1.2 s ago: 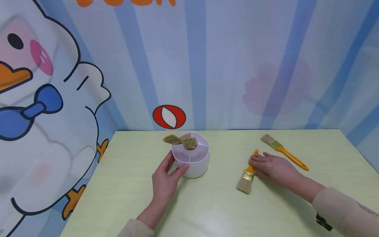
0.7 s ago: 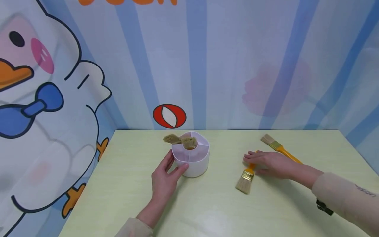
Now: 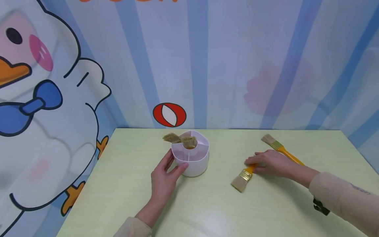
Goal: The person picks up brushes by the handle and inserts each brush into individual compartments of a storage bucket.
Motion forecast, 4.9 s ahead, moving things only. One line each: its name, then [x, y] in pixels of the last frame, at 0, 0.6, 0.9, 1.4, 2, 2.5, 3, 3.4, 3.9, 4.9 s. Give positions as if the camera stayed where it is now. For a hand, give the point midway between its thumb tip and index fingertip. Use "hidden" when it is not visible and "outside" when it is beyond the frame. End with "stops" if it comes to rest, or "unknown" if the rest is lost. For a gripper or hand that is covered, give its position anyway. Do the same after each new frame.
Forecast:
yellow-handled paintbrush: [249, 171] [245, 172] [244, 170] [237, 159] [217, 155] [207, 145] [203, 138] [198, 128] [194, 132] [201, 135]
right hand: [244, 164] [244, 166] [243, 165] [236, 157] [217, 153] [208, 144] [204, 137] [198, 129] [196, 132] [201, 137]

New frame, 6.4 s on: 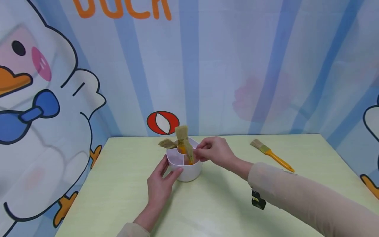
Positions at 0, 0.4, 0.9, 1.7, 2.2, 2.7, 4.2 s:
yellow-handled paintbrush: [189, 155] [198, 152] stops
left hand: [175, 157] [175, 158] [175, 158] [175, 162] [170, 159] [173, 160] [169, 152]
right hand: [194, 150] [202, 150] [214, 152] [236, 154] [245, 153] [248, 154] [258, 155]

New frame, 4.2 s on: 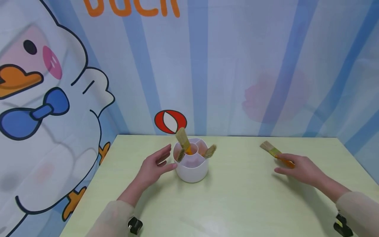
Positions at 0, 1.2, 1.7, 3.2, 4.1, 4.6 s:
yellow-handled paintbrush: [281, 157] [278, 156] [276, 155] [272, 155] [266, 151] [259, 150]
right hand: [268, 159] [276, 157] [273, 154] [271, 155] [264, 150] [258, 150]

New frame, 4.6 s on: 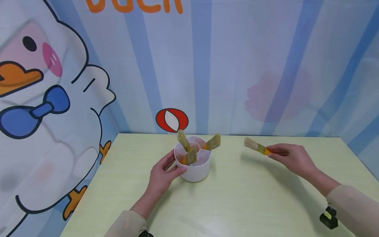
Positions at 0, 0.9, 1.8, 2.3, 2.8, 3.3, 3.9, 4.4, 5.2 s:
yellow-handled paintbrush: [268, 152] [246, 154] [219, 156] [217, 148] [213, 137] [210, 131] [205, 138] [204, 143] [202, 145]
right hand: [261, 150] [241, 151] [216, 153] [214, 145] [211, 134] [209, 128] [205, 137] [204, 143] [203, 146]

